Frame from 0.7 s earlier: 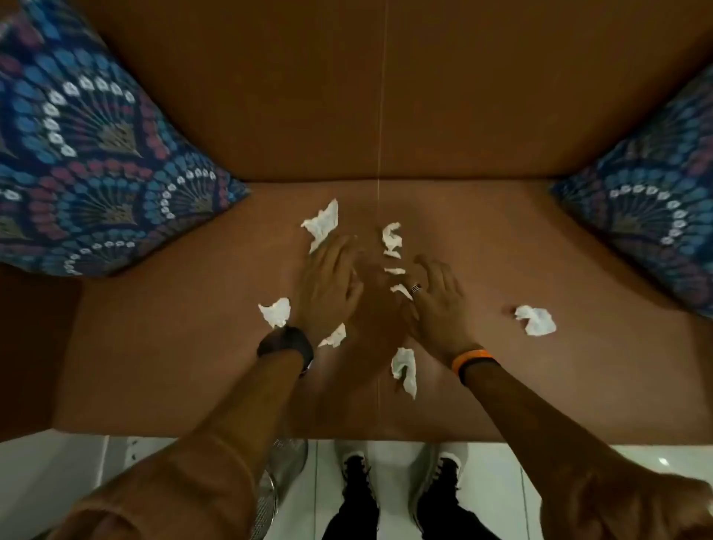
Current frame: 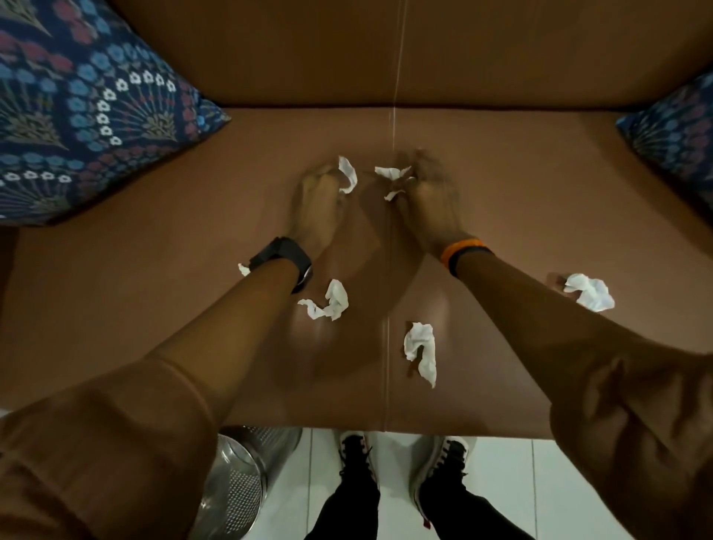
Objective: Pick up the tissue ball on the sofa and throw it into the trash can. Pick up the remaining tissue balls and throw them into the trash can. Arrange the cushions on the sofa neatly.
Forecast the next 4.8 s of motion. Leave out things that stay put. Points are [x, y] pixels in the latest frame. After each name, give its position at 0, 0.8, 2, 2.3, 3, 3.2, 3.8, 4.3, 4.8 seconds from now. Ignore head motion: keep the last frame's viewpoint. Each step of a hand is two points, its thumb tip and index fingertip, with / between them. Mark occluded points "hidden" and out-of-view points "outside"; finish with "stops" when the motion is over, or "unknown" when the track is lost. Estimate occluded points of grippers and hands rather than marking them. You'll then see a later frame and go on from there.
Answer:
crumpled white tissue: [346, 175] [286, 386] hidden hidden hidden hidden hidden hidden hidden
twisted white tissue: [392, 176] [307, 375] hidden hidden hidden hidden hidden hidden hidden
crumpled white tissue: [244, 269] [244, 269] [244, 269] [267, 272] [386, 278] [381, 285] [175, 492] hidden hidden
long crumpled white tissue: [421, 350] [421, 350] [421, 350] [424, 351] [543, 294] [448, 306] [198, 503] hidden hidden
white tissue ball: [589, 293] [589, 293] [589, 293] [589, 293] [567, 275] [470, 280] [193, 459] hidden hidden
left hand: [330, 186]/[341, 183] [291, 404]/[299, 391] [242, 393]/[228, 361] [293, 312]/[287, 290] [425, 290]/[407, 249] [382, 282]/[380, 275] [167, 493]/[187, 471] [198, 490]/[167, 472] [152, 514]/[135, 481]
right hand: [406, 195]/[401, 194] [320, 389]/[325, 390] [337, 408]/[322, 388] [437, 376]/[419, 364] [553, 303]/[538, 291] [463, 311]/[450, 300] [203, 494]/[195, 493] [198, 496]/[187, 473] [172, 487]/[158, 469]

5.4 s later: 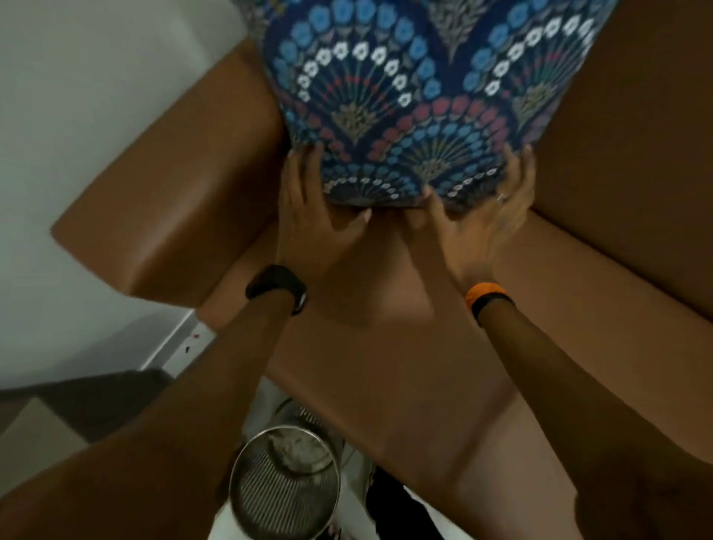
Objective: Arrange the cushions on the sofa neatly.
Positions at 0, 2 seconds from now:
blue patterned cushion: [418, 89] outside
left hand: [370, 210]/[318, 153] outside
right hand: [428, 180]/[499, 152] outside

